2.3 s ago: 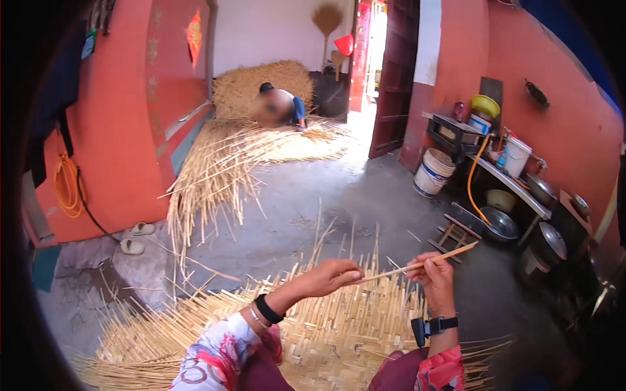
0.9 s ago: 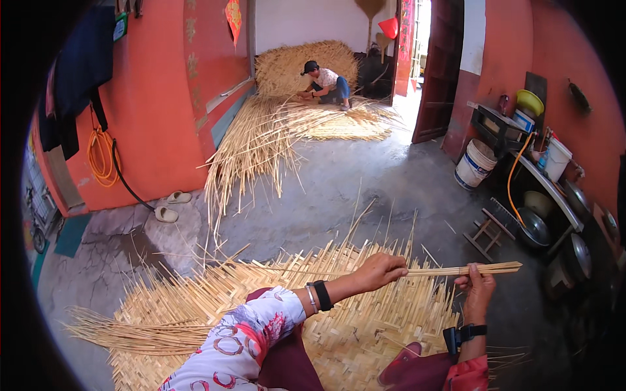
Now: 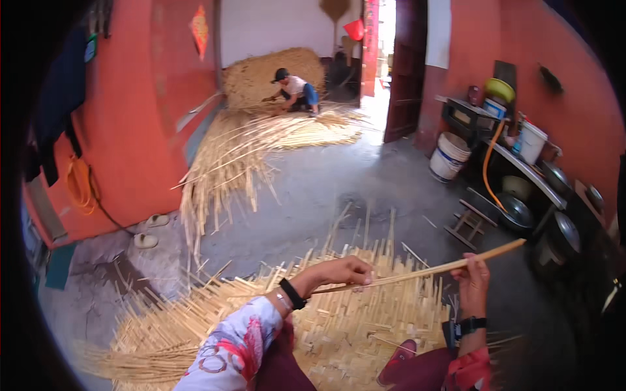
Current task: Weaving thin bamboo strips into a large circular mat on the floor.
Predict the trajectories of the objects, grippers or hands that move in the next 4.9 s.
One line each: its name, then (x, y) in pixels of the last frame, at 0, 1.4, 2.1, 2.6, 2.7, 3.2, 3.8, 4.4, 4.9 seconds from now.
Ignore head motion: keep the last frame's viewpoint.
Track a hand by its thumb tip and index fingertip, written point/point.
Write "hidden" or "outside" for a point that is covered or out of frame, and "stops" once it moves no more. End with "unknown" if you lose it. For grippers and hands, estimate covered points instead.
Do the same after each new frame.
long flat bamboo strip: (421, 274) (395, 263) (388, 267) (386, 268) (385, 265) (382, 268) (386, 264) (406, 258) (380, 246)
left hand: (368, 281)/(360, 286) (364, 267)/(351, 264) (363, 271)/(355, 270) (352, 270)/(343, 269) (349, 268)/(341, 267) (349, 268)/(340, 271) (333, 263)/(327, 264) (374, 266)/(365, 272) (354, 254)/(346, 260)
right hand: (467, 257)/(460, 255) (456, 250)/(453, 244) (449, 251)/(447, 245) (472, 252)/(470, 245) (472, 254)/(471, 248) (477, 256)/(475, 250) (465, 256)/(463, 251) (386, 261)/(378, 259) (366, 246)/(361, 245)

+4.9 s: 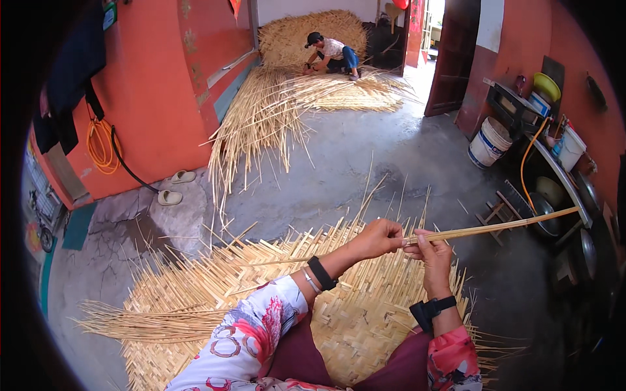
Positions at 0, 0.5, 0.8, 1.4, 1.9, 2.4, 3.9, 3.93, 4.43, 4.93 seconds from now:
long flat bamboo strip: (430, 238) (424, 230) (414, 231) (410, 234) (416, 235) (448, 227) (391, 252) (392, 245) (411, 242) (413, 314)
left hand: (403, 241)/(393, 245) (400, 231)/(387, 240) (398, 229)/(386, 233) (399, 246)/(386, 237) (396, 228)/(389, 233) (397, 229)/(391, 238) (357, 266)/(353, 270) (358, 266)/(354, 270) (371, 278)/(374, 278) (333, 272)/(328, 274)
right hand: (417, 235)/(411, 232) (418, 227)/(414, 226) (429, 221)/(424, 222) (401, 234)/(399, 242) (412, 230)/(408, 233) (459, 222)/(453, 216) (376, 265)/(372, 276) (377, 264)/(371, 275) (382, 268)/(378, 266) (429, 307)/(427, 307)

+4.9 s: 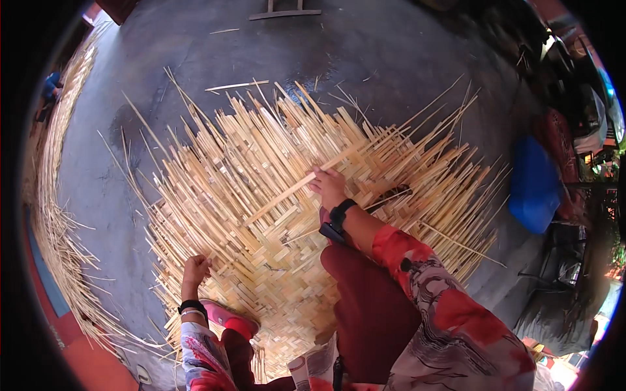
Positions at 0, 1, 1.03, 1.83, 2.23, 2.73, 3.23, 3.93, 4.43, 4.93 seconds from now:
long flat bamboo strip: (308, 180) (307, 199) (307, 199) (307, 199) (300, 185) (316, 189) (326, 172) (298, 208) hidden hidden
left hand: (205, 258)/(206, 265) (268, 198)/(267, 202) (265, 197)/(264, 202) (249, 207)/(254, 213) (279, 196)/(275, 186) (276, 243)/(259, 228) (305, 188)/(304, 185) (321, 229)/(312, 217) (335, 244)/(329, 233) (335, 239)/(327, 230)
right hand: (310, 166)/(308, 167) (308, 164)/(305, 163) (305, 165)/(301, 164) (275, 190)/(280, 184) (290, 185)/(286, 184) (313, 189)/(308, 185) (336, 169)/(328, 167) (374, 200)/(374, 196) (383, 205)/(376, 205) (387, 210)/(382, 208)

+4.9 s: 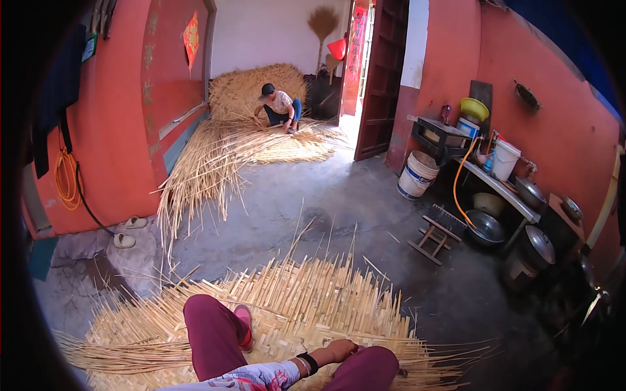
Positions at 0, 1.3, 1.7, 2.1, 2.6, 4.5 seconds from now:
narrow bamboo strip: hidden (368, 378) (413, 345) (414, 267) (369, 265) (399, 291)
left hand: (351, 356)/(350, 351) (349, 362)/(347, 358) (366, 334)/(366, 333) (340, 279)/(339, 276) (320, 277)/(319, 274) (363, 321)/(362, 326)
right hand: (378, 388)/(376, 387) (363, 365)/(358, 367) (394, 333)/(392, 333) (375, 269)/(375, 272) (352, 262)/(351, 270) (387, 298)/(388, 301)

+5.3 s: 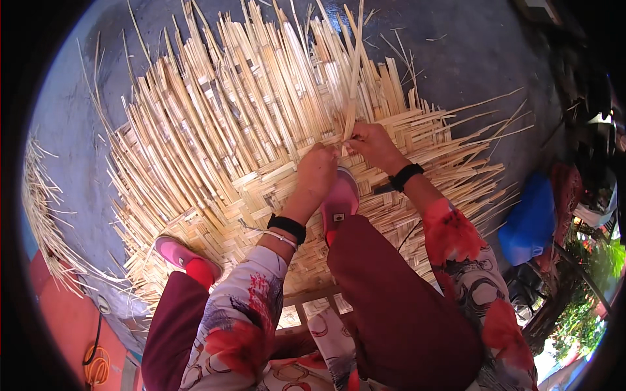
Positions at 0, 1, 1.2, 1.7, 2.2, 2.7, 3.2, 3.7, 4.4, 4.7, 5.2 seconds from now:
narrow bamboo strip: (353, 88) (341, 81) (367, 82) (320, 96) (308, 74) (315, 73) hidden hidden hidden hidden hidden
left hand: (330, 158)/(332, 157) (313, 142)/(312, 136) (303, 139)/(300, 135) (304, 130)/(297, 131) (297, 135)/(289, 137) (310, 137)/(306, 132) (320, 128)/(318, 110) (342, 128)/(336, 130) (343, 127)/(340, 122) (349, 128)/(347, 128) (392, 131)/(390, 128)
right hand: (340, 143)/(344, 144) (341, 155)/(345, 150) (340, 137)/(343, 136) (326, 118)/(333, 116) (320, 111)/(323, 96) (315, 126)/(309, 115) (395, 125)/(393, 115) (377, 102)/(372, 96) (369, 111)/(366, 107) (411, 112)/(407, 104) (419, 101)/(417, 94)

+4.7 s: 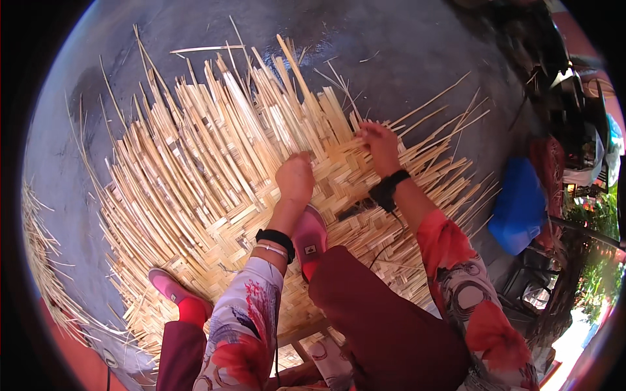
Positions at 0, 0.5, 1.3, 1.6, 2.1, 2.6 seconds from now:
left hand: (305, 161)/(303, 161) (341, 153)/(339, 151) (313, 172)/(318, 149) (284, 173)/(285, 154) unknown
right hand: (360, 131)/(355, 125) (361, 118)/(359, 112) (360, 125)/(355, 107) (338, 166)/(331, 147) (355, 234)/(355, 215) (369, 218)/(370, 184)

